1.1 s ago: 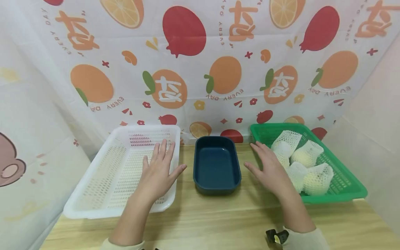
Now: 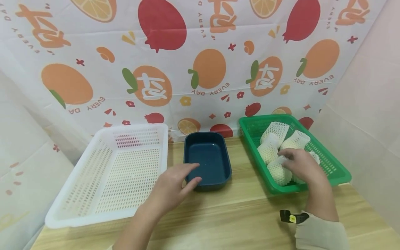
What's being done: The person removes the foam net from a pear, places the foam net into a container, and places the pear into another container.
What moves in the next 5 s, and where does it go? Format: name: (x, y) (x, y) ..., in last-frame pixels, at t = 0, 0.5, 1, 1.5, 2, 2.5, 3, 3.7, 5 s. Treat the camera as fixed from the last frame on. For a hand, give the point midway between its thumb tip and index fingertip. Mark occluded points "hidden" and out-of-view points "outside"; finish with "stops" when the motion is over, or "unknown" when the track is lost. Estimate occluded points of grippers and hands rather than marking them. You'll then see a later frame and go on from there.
yellow pear: (279, 173) (279, 166) (264, 165) (226, 190) (224, 199) (220, 205) (218, 203) (213, 202) (209, 205)
white foam net: (279, 169) (280, 162) (266, 161) (227, 187) (225, 196) (223, 203) (220, 200) (216, 198) (209, 197)
left hand: (190, 174) (212, 191) (221, 193) (217, 188) (219, 198) (212, 207) (210, 203) (205, 204) (197, 198)
right hand: (269, 159) (275, 150) (264, 147) (220, 172) (211, 188) (210, 195) (205, 197) (207, 197) (199, 191)

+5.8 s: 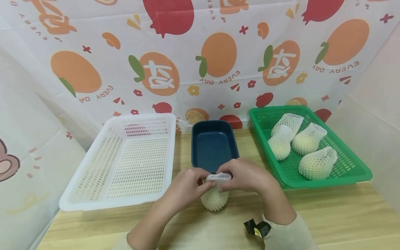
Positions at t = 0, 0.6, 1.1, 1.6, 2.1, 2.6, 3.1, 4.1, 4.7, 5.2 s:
white foam net: (215, 191) (214, 190) (213, 187) (214, 186) (215, 182) (216, 176) (215, 174) (206, 160) (212, 157) (214, 150)
left hand: (204, 185) (205, 183) (205, 179) (204, 187) (204, 182) (207, 181) (207, 177) (195, 160) (192, 158) (191, 157)
right hand: (207, 187) (205, 186) (204, 182) (203, 180) (205, 183) (200, 185) (199, 183) (201, 172) (213, 157) (220, 144)

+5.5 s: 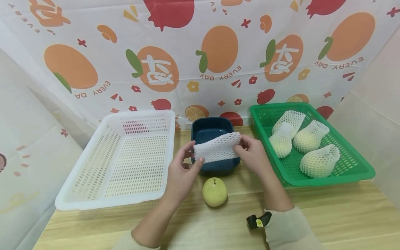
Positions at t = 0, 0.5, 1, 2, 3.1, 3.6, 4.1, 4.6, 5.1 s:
yellow pear: (214, 192) (214, 192) (214, 192) (215, 194) (213, 178) (203, 177) (151, 168) (144, 173) (152, 180)
white foam net: (217, 149) (215, 152) (213, 156) (215, 159) stops
left hand: (189, 150) (200, 160) (204, 169) (200, 166) (213, 174) (203, 172) (150, 160) (142, 168) (152, 178)
right hand: (224, 143) (219, 147) (216, 160) (201, 185) (203, 169) (201, 170) (206, 165) (204, 166) (204, 170)

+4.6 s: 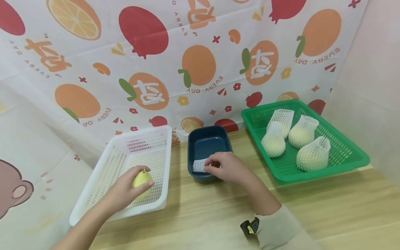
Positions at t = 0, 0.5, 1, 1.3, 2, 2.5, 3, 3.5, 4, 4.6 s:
yellow pear: (142, 183) (152, 189) (150, 193) (147, 196) stops
yellow pear: (311, 157) (311, 157) (311, 157) (311, 157) (311, 157) (310, 160) (308, 159) (307, 158) (296, 145) (269, 145)
white foam net: (314, 154) (314, 154) (314, 154) (314, 154) (314, 154) (312, 157) (310, 156) (308, 155) (299, 142) (272, 142)
left hand: (140, 178) (150, 187) (148, 187) (149, 178) (236, 179) (265, 177) (262, 180) (262, 180) (256, 172) (247, 159)
right hand: (194, 170) (196, 175) (196, 176) (196, 172) (243, 147) (302, 140) (299, 145) (298, 142) (296, 128) (269, 131)

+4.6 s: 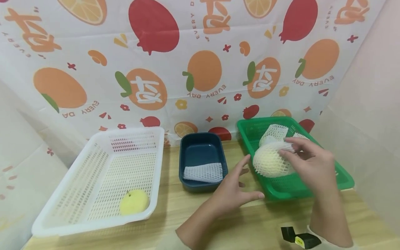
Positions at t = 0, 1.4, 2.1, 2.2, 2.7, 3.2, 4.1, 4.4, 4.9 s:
yellow pear: (270, 162) (213, 203) (209, 212) (209, 214) stops
white foam net: (274, 159) (218, 198) (210, 205) (210, 207) (210, 210) stops
left hand: (248, 173) (207, 203) (203, 211) (203, 210) (202, 211) (198, 206) (195, 214) (195, 213) (195, 210)
right hand: (274, 148) (210, 200) (198, 204) (197, 206) (197, 211) (201, 208) stops

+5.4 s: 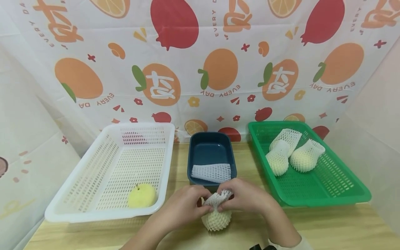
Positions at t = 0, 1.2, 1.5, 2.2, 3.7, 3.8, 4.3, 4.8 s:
white foam net: (216, 210) (216, 209) (216, 208) (217, 204) (217, 194) (217, 192) (217, 188) (223, 179)
left hand: (203, 208) (203, 207) (203, 204) (203, 201) (204, 195) (204, 193) (206, 191) (207, 192)
right hand: (207, 208) (204, 206) (204, 203) (204, 199) (206, 189) (206, 189) (198, 194) (202, 184)

